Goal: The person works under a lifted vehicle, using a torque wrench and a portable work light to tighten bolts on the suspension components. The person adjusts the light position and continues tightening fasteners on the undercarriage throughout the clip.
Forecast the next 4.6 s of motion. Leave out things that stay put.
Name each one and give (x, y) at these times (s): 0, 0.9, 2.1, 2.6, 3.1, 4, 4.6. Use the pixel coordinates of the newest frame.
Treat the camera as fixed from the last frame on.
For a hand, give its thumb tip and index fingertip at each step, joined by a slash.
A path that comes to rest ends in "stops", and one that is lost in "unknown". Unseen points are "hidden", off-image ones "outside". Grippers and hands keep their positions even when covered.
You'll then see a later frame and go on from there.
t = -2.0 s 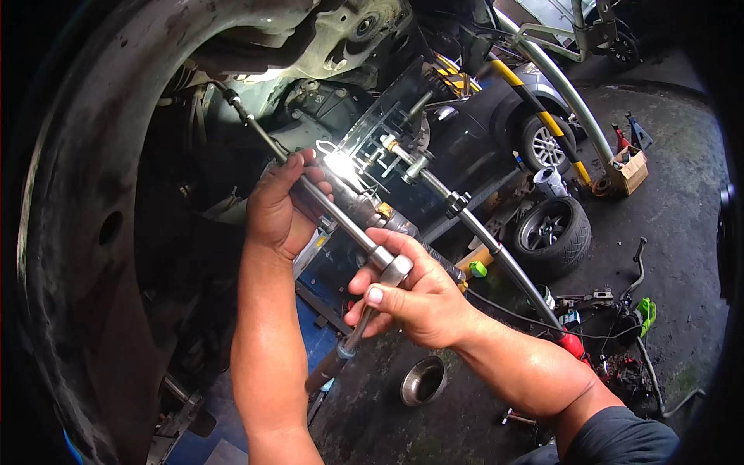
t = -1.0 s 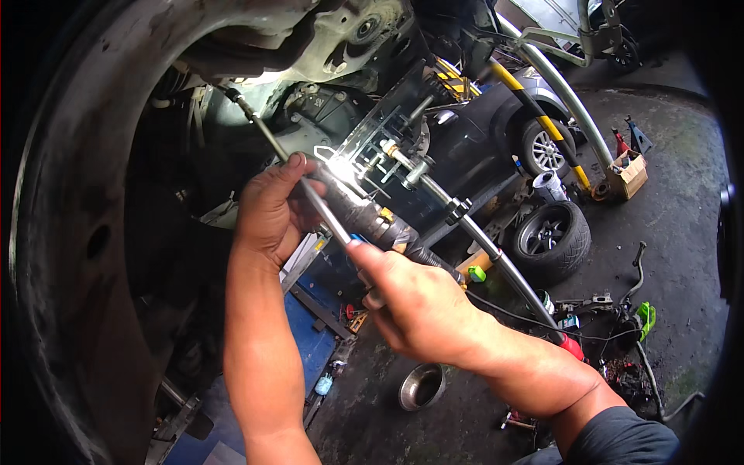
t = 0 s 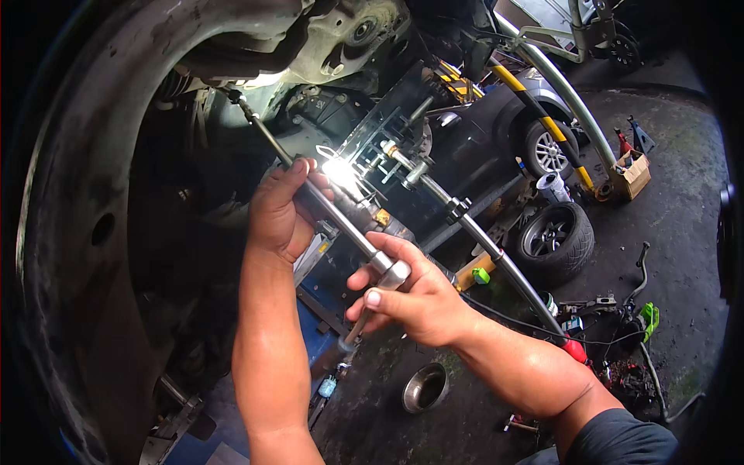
ratchet wrench with long extension: (305, 180) (304, 186) (301, 192) (302, 189) (298, 195) (304, 193) (327, 246)
left hand: (301, 158)/(313, 168) (296, 162)/(314, 162) (290, 175)/(301, 165) (289, 169)/(302, 168) (283, 167)/(297, 169) (291, 176)/(307, 177) (319, 242)/(340, 239)
right hand: (373, 297)/(368, 243) (372, 295)/(365, 236) (366, 302)/(365, 246) (375, 292)/(367, 240) (371, 294)/(360, 243) (379, 310)/(375, 257) (417, 383)/(412, 321)

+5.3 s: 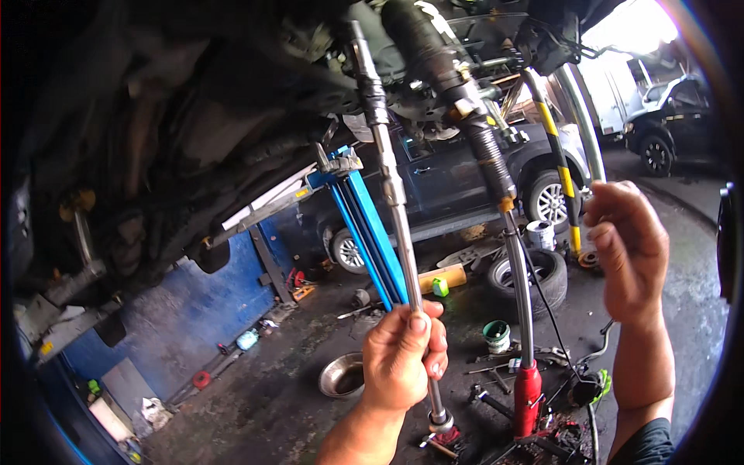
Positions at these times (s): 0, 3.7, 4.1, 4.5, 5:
ratchet wrench with long extension: (408, 265) hidden (434, 407) (415, 440) outside
right hand: (602, 231)/(600, 187) outside outside outside/(462, 0) (518, 423)/(522, 420)

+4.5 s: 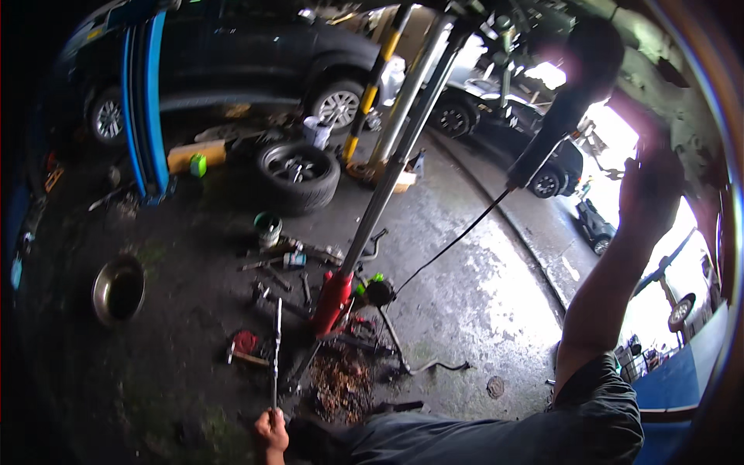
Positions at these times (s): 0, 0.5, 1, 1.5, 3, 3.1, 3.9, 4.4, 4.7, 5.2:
ratchet wrench with long extension: (276, 378) (279, 410) (296, 406) (327, 422) (425, 353) (433, 341) (533, 249) (549, 220) (541, 182) (565, 116)
left hand: (279, 410)/(282, 420) (294, 437)/(298, 440) (305, 434)/(308, 441) (339, 440)/(341, 446) (437, 392)/(437, 401) (445, 381)/(444, 387) (541, 293)/(531, 285) (554, 244)/(546, 224) (553, 250)/(540, 222) (497, 331)/(474, 314)
right hand: (662, 166)/(657, 161) (419, 344)/(415, 340) (409, 355)/(402, 351) (425, 369)/(424, 374) (461, 417)/(444, 397) (465, 416)/(456, 395) (500, 351)/(499, 334) (519, 305)/(515, 295) (526, 266)/(520, 249) (547, 192)/(542, 171)

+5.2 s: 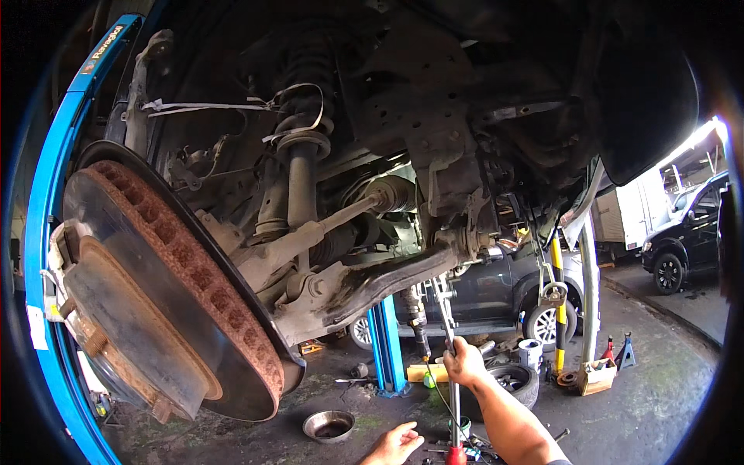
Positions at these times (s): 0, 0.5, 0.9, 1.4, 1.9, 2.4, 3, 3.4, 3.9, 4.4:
ratchet wrench with long extension: (444, 308) (436, 303) (435, 292) (433, 277) (433, 280) (433, 272) (450, 304) (455, 296) stops
left hand: (421, 440)/(414, 425) (401, 443)/(395, 427) (436, 344)/(431, 333) (424, 371)/(426, 358) (415, 391)/(417, 379) (408, 380)/(409, 365) (402, 373)/(405, 358) (413, 370)/(415, 356) stops
right hand: (446, 354)/(453, 344) (437, 333)/(441, 326) (436, 329)/(443, 316) (438, 321)/(446, 301) (438, 317)/(448, 293) (435, 319)/(450, 298) (440, 367)/(452, 348) (450, 356)/(461, 337) (454, 352)/(464, 333) (450, 350)/(461, 330)

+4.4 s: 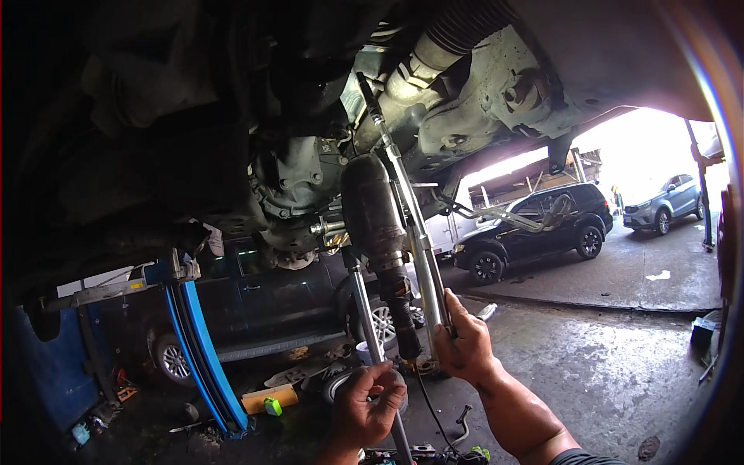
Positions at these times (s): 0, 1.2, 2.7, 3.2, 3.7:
ratchet wrench with long extension: (423, 232) (414, 210) (408, 193) (406, 191) (417, 187)
left hand: (399, 388)/(392, 367) (395, 404)/(386, 383) (412, 335)/(404, 317) (402, 337)/(397, 320) (396, 337)/(389, 320)
right hand: (442, 329)/(451, 291) (426, 294)/(435, 261) (421, 266)/(430, 232) (420, 263)/(425, 232) (449, 252)/(430, 220)

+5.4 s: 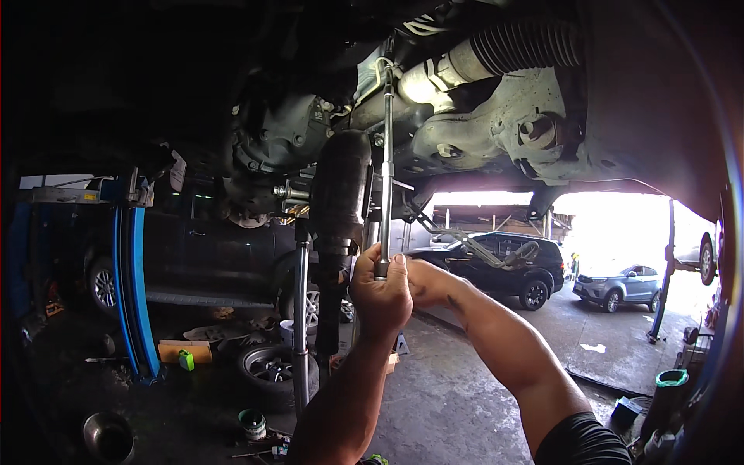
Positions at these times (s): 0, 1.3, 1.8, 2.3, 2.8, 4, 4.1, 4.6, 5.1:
ratchet wrench with long extension: (387, 186) (391, 184) (376, 185) (385, 179) (379, 183) (401, 186) (406, 188) (397, 184) (407, 186)
left hand: (399, 258)/(391, 248) (376, 252)/(374, 247) (372, 249)/(377, 246) (390, 249)/(394, 245) (377, 246)/(384, 242) (405, 242)/(414, 242) (416, 241)/(419, 246) (397, 241)/(408, 249) (405, 241)/(423, 254)
right hand: (392, 291)/(385, 277) (409, 291)/(409, 283) (445, 288)/(456, 275) (432, 302)/(438, 279) (432, 289)/(441, 277) (476, 299)/(484, 290) (475, 293)/(483, 285) (466, 303)/(480, 268) (431, 263)/(423, 255)

